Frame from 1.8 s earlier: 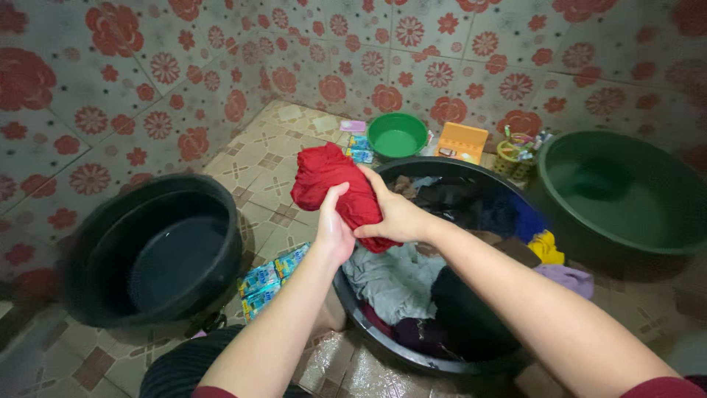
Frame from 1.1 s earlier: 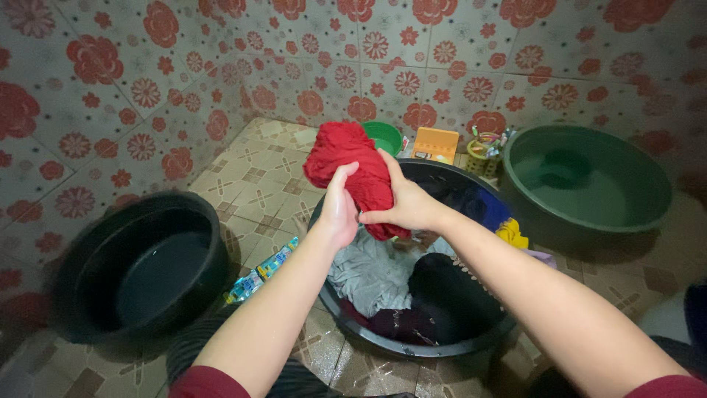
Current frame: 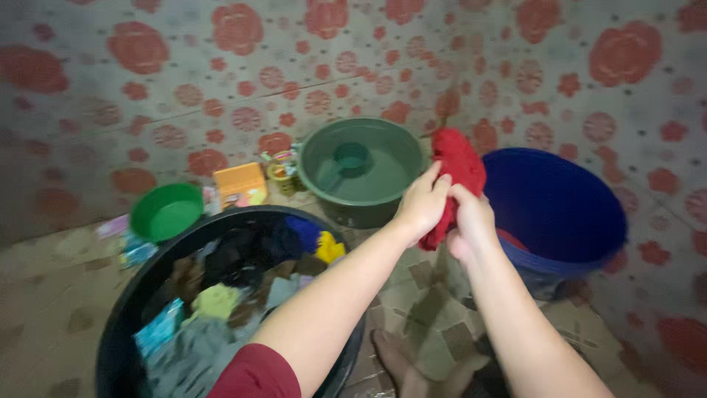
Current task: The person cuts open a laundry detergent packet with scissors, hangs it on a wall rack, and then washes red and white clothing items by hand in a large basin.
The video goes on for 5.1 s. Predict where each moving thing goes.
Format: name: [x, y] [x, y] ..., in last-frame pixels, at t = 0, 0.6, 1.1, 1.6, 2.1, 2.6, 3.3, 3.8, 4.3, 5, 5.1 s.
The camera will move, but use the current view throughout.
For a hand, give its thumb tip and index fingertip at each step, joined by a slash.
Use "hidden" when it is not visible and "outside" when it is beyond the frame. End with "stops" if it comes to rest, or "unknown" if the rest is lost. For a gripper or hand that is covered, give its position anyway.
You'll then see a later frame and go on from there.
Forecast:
red garment: [456, 177] [541, 246] hidden hidden hidden hidden hidden hidden hidden hidden hidden
pale yellow cloth: [215, 302] [215, 302] [215, 302] [215, 302] [234, 311] [231, 257] [227, 292] [218, 261] [228, 310] stops
blue detergent packet: [160, 327] [160, 327] [160, 327] [160, 327] [160, 327] [160, 327] [192, 312] [167, 294] [208, 283] [221, 266] [222, 266]
left hand: [447, 176]/[437, 162] [437, 216]/[439, 212] [265, 296]/[268, 294] [233, 325]/[218, 299] [252, 345]/[249, 332] [235, 282]/[234, 278] [198, 323]/[178, 307] [183, 276]/[176, 275] [225, 283]/[229, 268] [233, 268]/[237, 263] [232, 267]/[235, 267]
right hand: [451, 189]/[454, 174] [446, 176]/[439, 168] [274, 287]/[270, 270] [270, 317]/[260, 297] [275, 334]/[262, 315] [244, 242]/[253, 240] [257, 290]/[252, 288] [229, 245]/[228, 245] [235, 264]/[225, 251] [236, 255]/[231, 249] [237, 258]/[232, 250]

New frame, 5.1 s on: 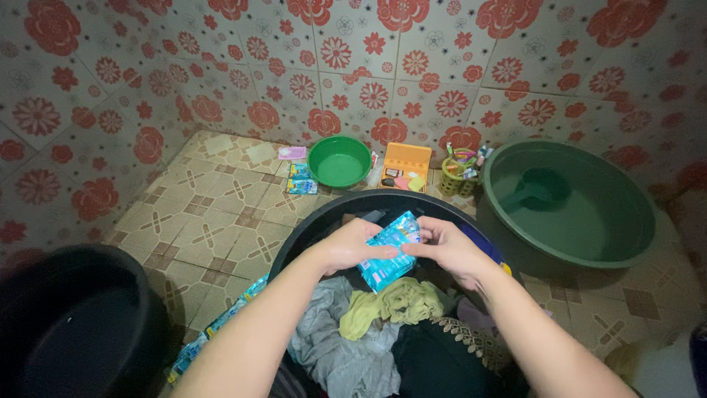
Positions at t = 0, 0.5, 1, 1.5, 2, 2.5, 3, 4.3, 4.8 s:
pale yellow cloth: [394, 304] [394, 304] [394, 304] [394, 304] [394, 304] [394, 304] [407, 308] [423, 277] [411, 259]
blue detergent packet: [391, 252] [389, 253] [393, 250] [383, 247] [376, 250] [360, 279] [310, 288] stops
left hand: [396, 255]/[394, 254] [392, 241]/[396, 248] [395, 236]/[397, 249] [391, 225]/[390, 237] [388, 222]/[396, 229] [376, 263]/[374, 261] [375, 335]/[374, 324] [400, 244]/[410, 252] [387, 229]/[402, 237]
right hand: [404, 249]/[401, 239] [400, 239]/[393, 234] [400, 228]/[396, 230] [401, 238]/[392, 206] [395, 232]/[388, 223] [396, 240]/[390, 239] [411, 287]/[407, 288] [408, 228]/[415, 238] [394, 250]/[397, 253]

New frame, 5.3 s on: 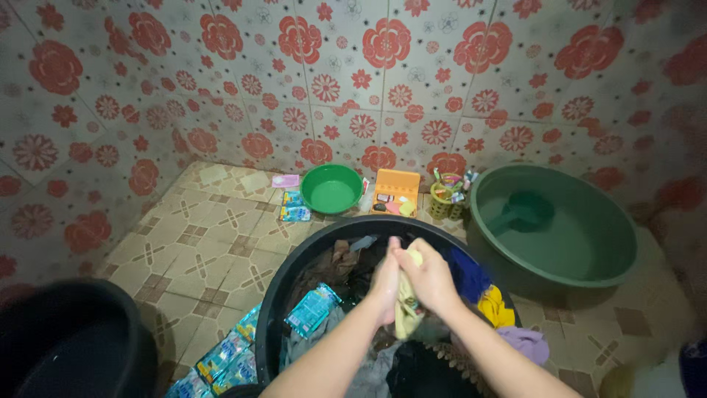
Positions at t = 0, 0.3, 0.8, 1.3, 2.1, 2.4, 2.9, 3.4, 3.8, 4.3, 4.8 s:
pale yellow cloth: [408, 296] [407, 263] [403, 268] [423, 298] [432, 296] [423, 295] [435, 298] [399, 298] [396, 297] [426, 291] [397, 302]
left hand: [395, 244]/[412, 255] [394, 224]/[409, 226] [392, 244]/[403, 248] [410, 255]/[420, 270] [415, 261]/[429, 271] [404, 256]/[416, 263] [418, 251]/[431, 259] [386, 239]/[394, 249] [388, 240]/[396, 254] [411, 269]/[419, 259] [377, 240]/[391, 253]
right hand: [398, 254]/[408, 261] [429, 235]/[405, 246] [392, 258]/[402, 261] [416, 239]/[424, 254] [421, 235]/[429, 251] [405, 246]/[408, 252] [423, 239]/[432, 257] [388, 273]/[391, 278] [392, 271]/[398, 281] [425, 241]/[413, 244] [387, 255]/[395, 264]

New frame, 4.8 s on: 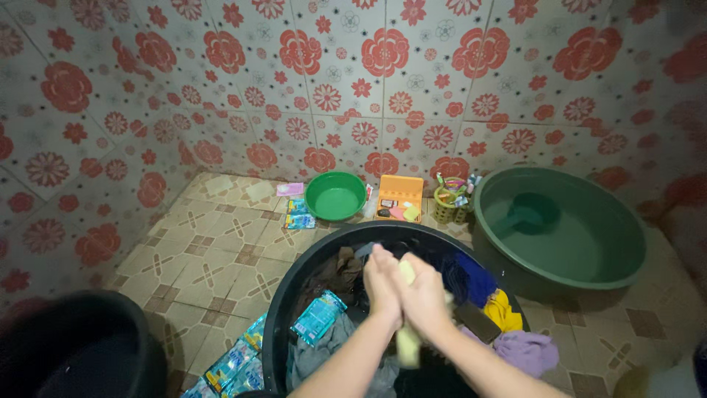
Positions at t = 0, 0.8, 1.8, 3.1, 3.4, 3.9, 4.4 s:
pale yellow cloth: [408, 310] [409, 341] [412, 369] [380, 325] [382, 328] [375, 336] [379, 348]
left hand: [387, 248]/[402, 262] [405, 349]/[380, 321] [397, 348]/[386, 342] [378, 325]/[389, 327] [377, 326]/[390, 325] [378, 333]/[393, 330] [369, 322]/[383, 320]
right hand: [397, 262]/[406, 272] [410, 309]/[418, 301] [375, 351]/[379, 342] [376, 329]/[378, 328] [380, 324]/[386, 313] [372, 345]/[379, 338] [379, 333]/[387, 337]

